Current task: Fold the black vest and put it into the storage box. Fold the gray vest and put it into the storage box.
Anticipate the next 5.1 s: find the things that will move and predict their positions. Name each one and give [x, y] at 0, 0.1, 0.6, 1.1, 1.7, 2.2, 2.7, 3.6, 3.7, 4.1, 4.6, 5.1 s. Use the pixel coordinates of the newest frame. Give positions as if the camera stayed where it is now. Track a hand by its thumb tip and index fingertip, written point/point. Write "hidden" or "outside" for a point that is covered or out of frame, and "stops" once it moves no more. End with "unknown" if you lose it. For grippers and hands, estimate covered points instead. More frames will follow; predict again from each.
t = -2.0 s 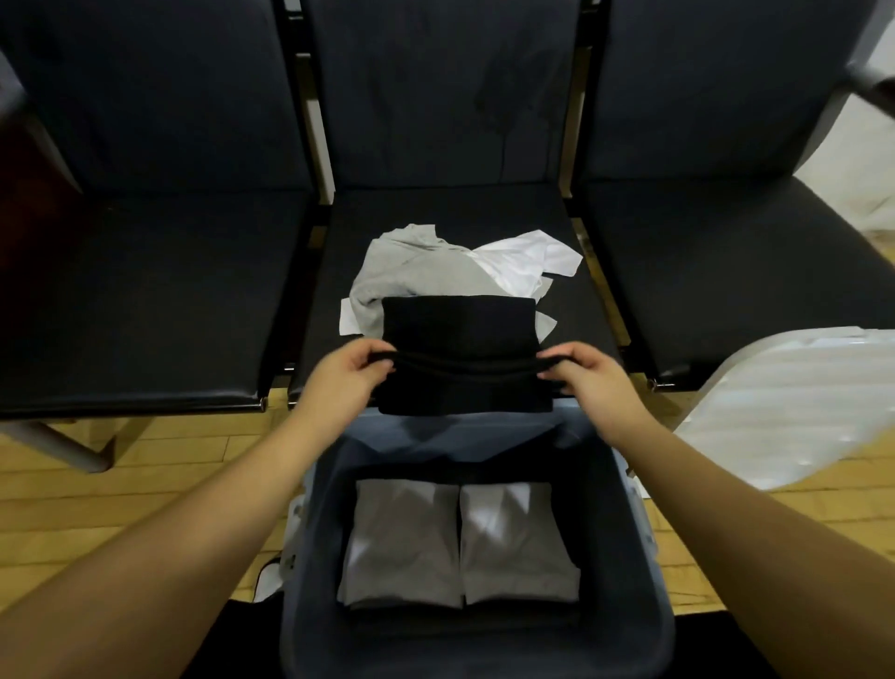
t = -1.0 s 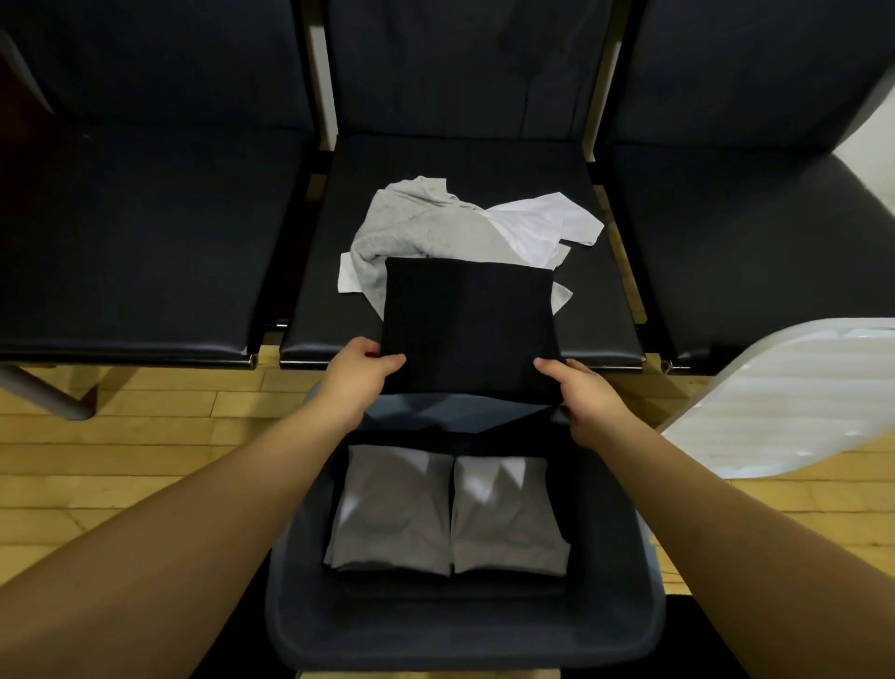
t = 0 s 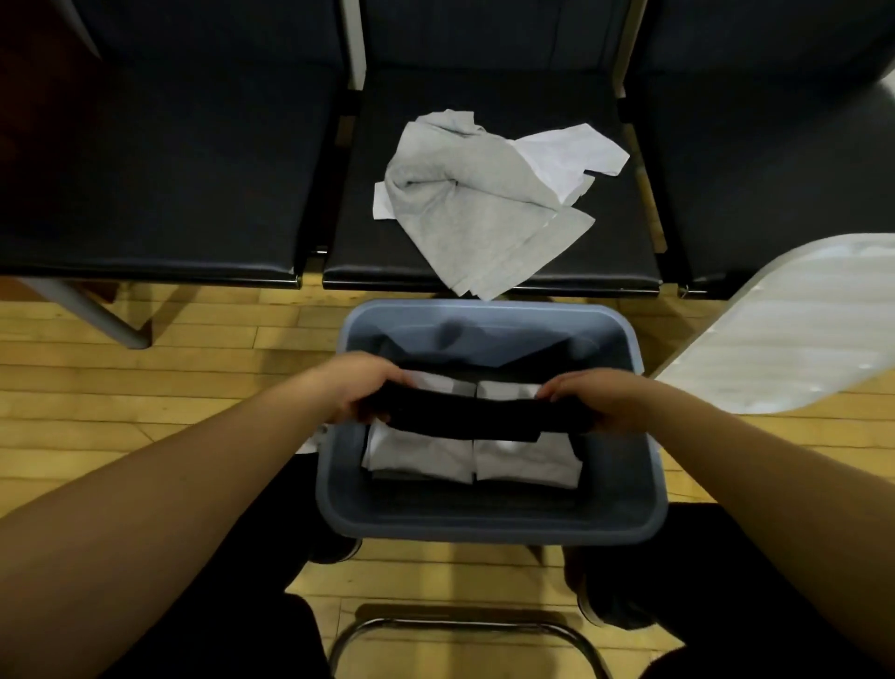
black vest: [475, 414] [473, 436] [424, 403] [418, 418] [411, 419] stops
gray vest: [468, 204] [468, 204] [468, 204] [468, 204] [468, 204] [468, 204] [471, 203] [466, 131] [478, 111] [499, 49] [565, 238] [608, 574]
left hand: [405, 384]/[410, 393] [404, 404]/[398, 412] [366, 400]/[373, 400] [377, 441]/[371, 443] [433, 345]/[438, 356] [445, 221]/[449, 220] [486, 248]/[473, 239] [411, 83]/[418, 102] [399, 26]/[408, 51] outside unknown
right hand: [548, 397]/[534, 401] [529, 425]/[523, 432] [487, 417]/[474, 414] [479, 456]/[470, 449] [498, 369]/[491, 373] [530, 226]/[525, 204] [528, 225]/[537, 200] [593, 16]/[584, 46] outside outside unknown

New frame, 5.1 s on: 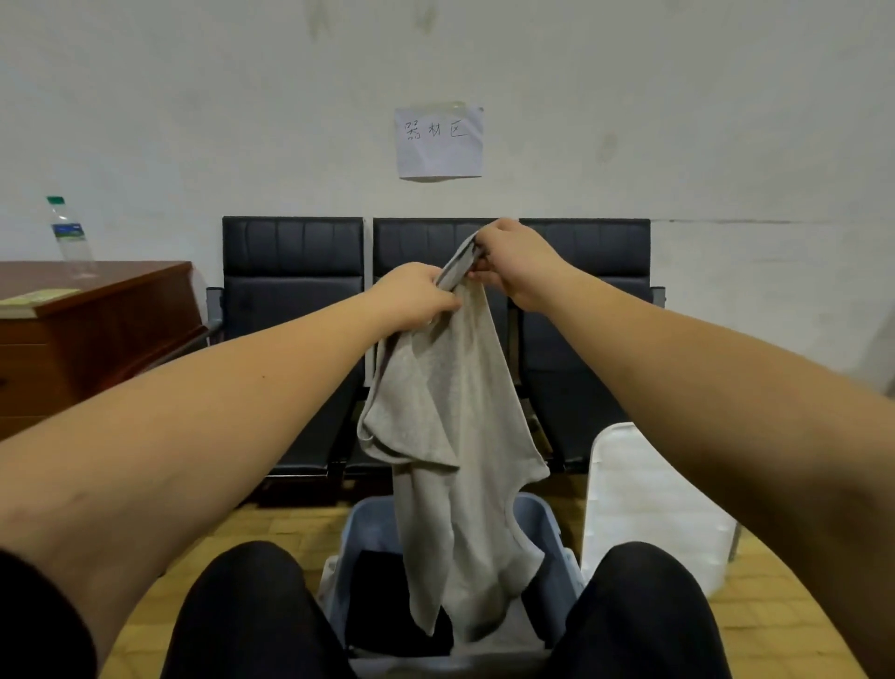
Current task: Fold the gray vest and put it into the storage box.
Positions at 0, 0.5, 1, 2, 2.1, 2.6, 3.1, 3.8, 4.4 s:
gray vest: [454, 441] [427, 447] [400, 419] [427, 472] [425, 475] [408, 475] [454, 489] [410, 447] [424, 491]
left hand: [469, 297]/[462, 297] [430, 249]/[440, 259] [389, 238]/[403, 241] [360, 244]/[369, 244] [353, 244]/[364, 247] [368, 292]/[362, 285] [444, 374]/[445, 380] [366, 340]/[370, 341] [388, 393]/[382, 406]
right hand: [483, 237]/[472, 238] [433, 329]/[435, 303] [461, 389]/[459, 400] [471, 478]/[478, 470] [496, 493]/[497, 492] [466, 409]/[454, 411] [445, 372]/[443, 373] [507, 444]/[508, 447] [466, 345]/[462, 358]

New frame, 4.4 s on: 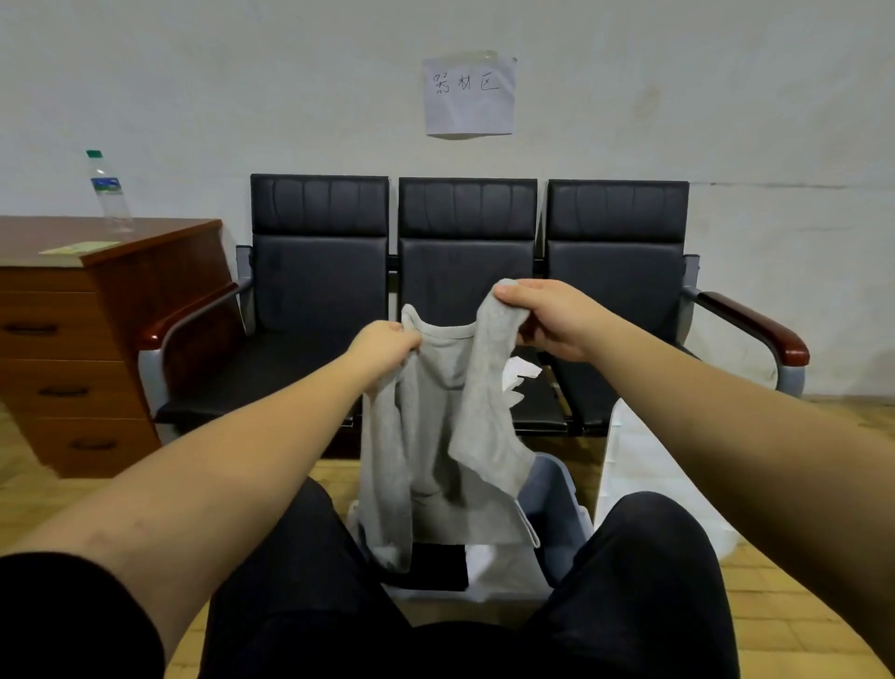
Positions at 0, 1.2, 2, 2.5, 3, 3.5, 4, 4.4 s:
gray vest: [447, 434] [479, 421] [472, 441] [467, 442] [467, 424] [465, 439] [464, 429] [458, 445]
left hand: [416, 340]/[409, 351] [442, 367]/[444, 393] [395, 297]/[406, 291] [377, 263]/[382, 274] [382, 261]/[387, 251] [394, 271]/[392, 257] [412, 243]/[428, 233] [461, 287]/[475, 279]
right hand: [494, 291]/[491, 304] [494, 252]/[485, 259] [552, 253]/[549, 276] [556, 282]/[555, 289] [549, 267]/[541, 263] [544, 279]/[532, 275] [510, 250]/[520, 246] [472, 268]/[478, 252]

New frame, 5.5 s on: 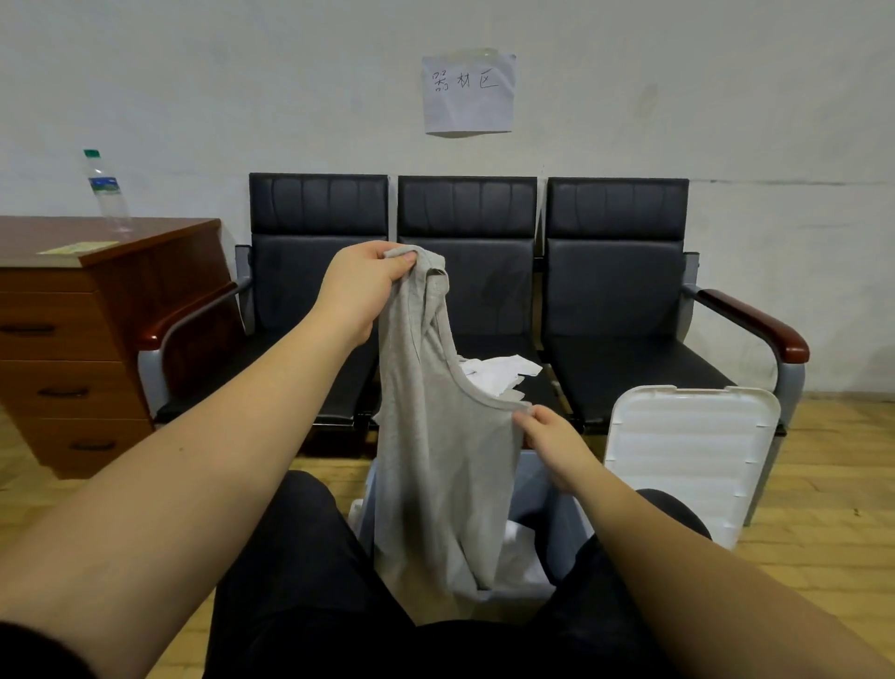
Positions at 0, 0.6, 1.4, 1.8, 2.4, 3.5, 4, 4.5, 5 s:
gray vest: [441, 448] [460, 435] [479, 439] [477, 424] [466, 422] [463, 427] [459, 408] [471, 390] [492, 445]
left hand: [410, 253]/[421, 252] [429, 231]/[431, 235] [459, 377]/[455, 361] [411, 339]/[425, 336] [322, 259]/[330, 259] [302, 299]/[321, 287] [314, 282]/[313, 287] [309, 263]/[315, 261] [386, 200]/[391, 213]
right hand: [514, 414]/[515, 430] [463, 385]/[453, 390] [495, 307]/[475, 306] [522, 295]/[498, 296] [625, 288]/[596, 296] [631, 318]/[617, 308] [632, 315]/[628, 321] [645, 271]/[631, 272] [600, 210]/[595, 210]

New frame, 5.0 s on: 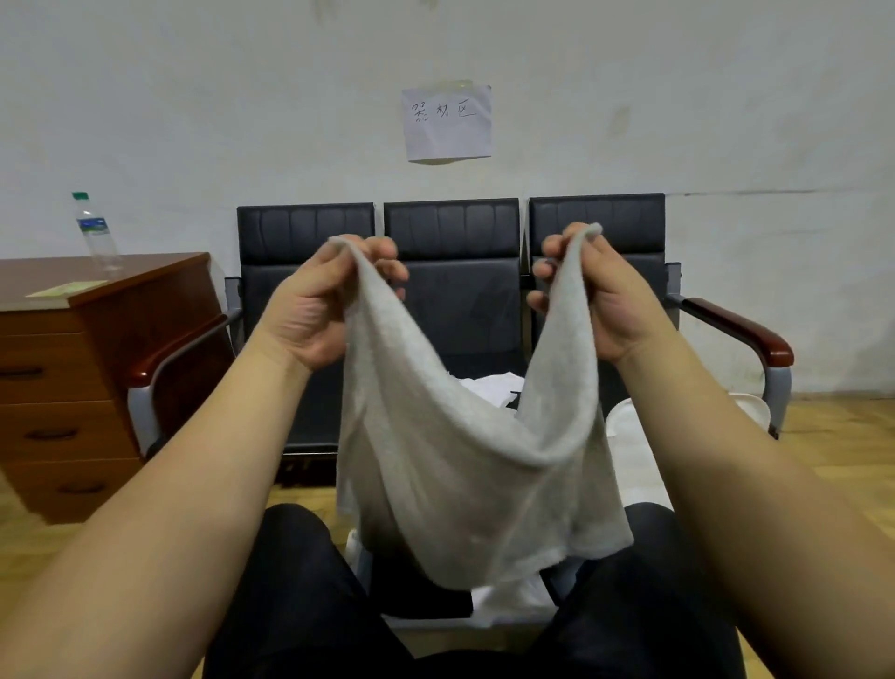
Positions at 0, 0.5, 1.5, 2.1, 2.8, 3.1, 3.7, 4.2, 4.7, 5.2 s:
gray vest: [475, 469] [496, 432] [488, 388] [467, 413] [464, 349] [466, 362] [460, 346] [456, 370] [457, 398] [458, 418]
left hand: [360, 239]/[366, 249] [470, 240]/[492, 237] [435, 367]/[429, 369] [390, 293]/[389, 298] [410, 278]/[410, 286] [420, 317]/[425, 323] [430, 306]/[432, 307] [430, 345]/[433, 346] [430, 423]/[434, 418] [433, 444]/[416, 453]
right hand: [567, 235]/[561, 236] [464, 252]/[458, 248] [501, 250]/[510, 251] [548, 286]/[540, 267] [527, 281]/[531, 285] [523, 315]/[521, 319] [502, 306]/[500, 307] [497, 345]/[494, 346] [502, 420]/[500, 420] [497, 436]/[508, 444]

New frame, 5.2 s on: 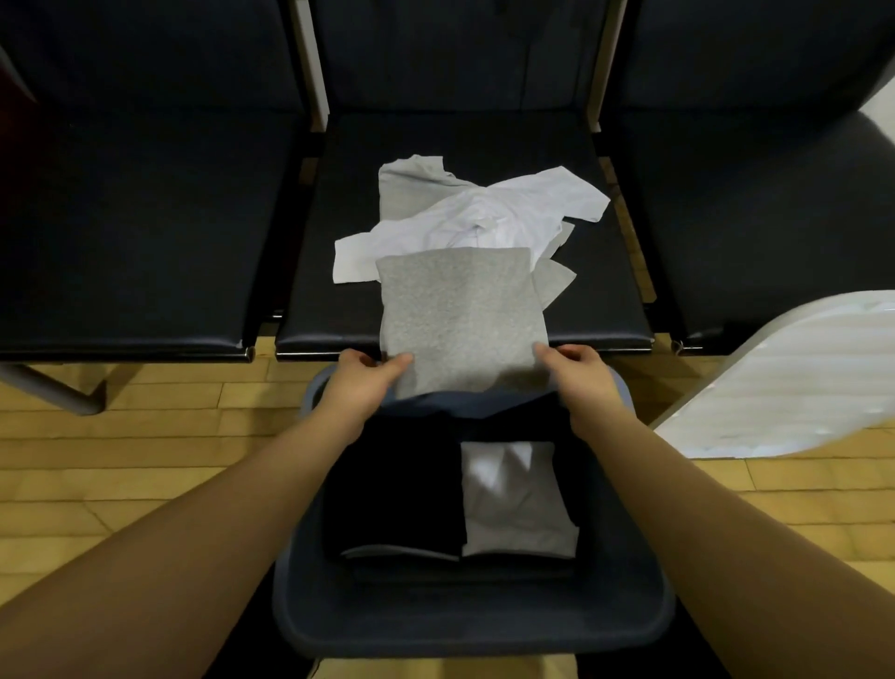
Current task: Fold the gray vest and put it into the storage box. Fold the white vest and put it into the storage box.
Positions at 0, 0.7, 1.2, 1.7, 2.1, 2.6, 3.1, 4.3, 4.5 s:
gray vest: [460, 321] [459, 351] [440, 457] [424, 527] [390, 487] [390, 486] [378, 483] stops
white vest: [475, 220] [475, 220] [475, 220] [475, 220] [475, 220] [475, 220] [475, 220] [487, 200] [506, 147]
left hand: [408, 352]/[377, 363] [411, 361]/[418, 352] [373, 434]/[379, 423] [367, 487]/[371, 489] [342, 509]/[349, 505] [350, 531]/[343, 531] [391, 378]/[401, 385] [437, 169]/[441, 165] [420, 26]/[438, 51]
right hand: [535, 342]/[551, 350] [518, 370]/[510, 375] [528, 437]/[511, 441] [492, 486]/[473, 493] [450, 511]/[438, 507] [462, 526]/[465, 531] [475, 388]/[464, 391] [550, 169]/[545, 185] outside/[599, 6]

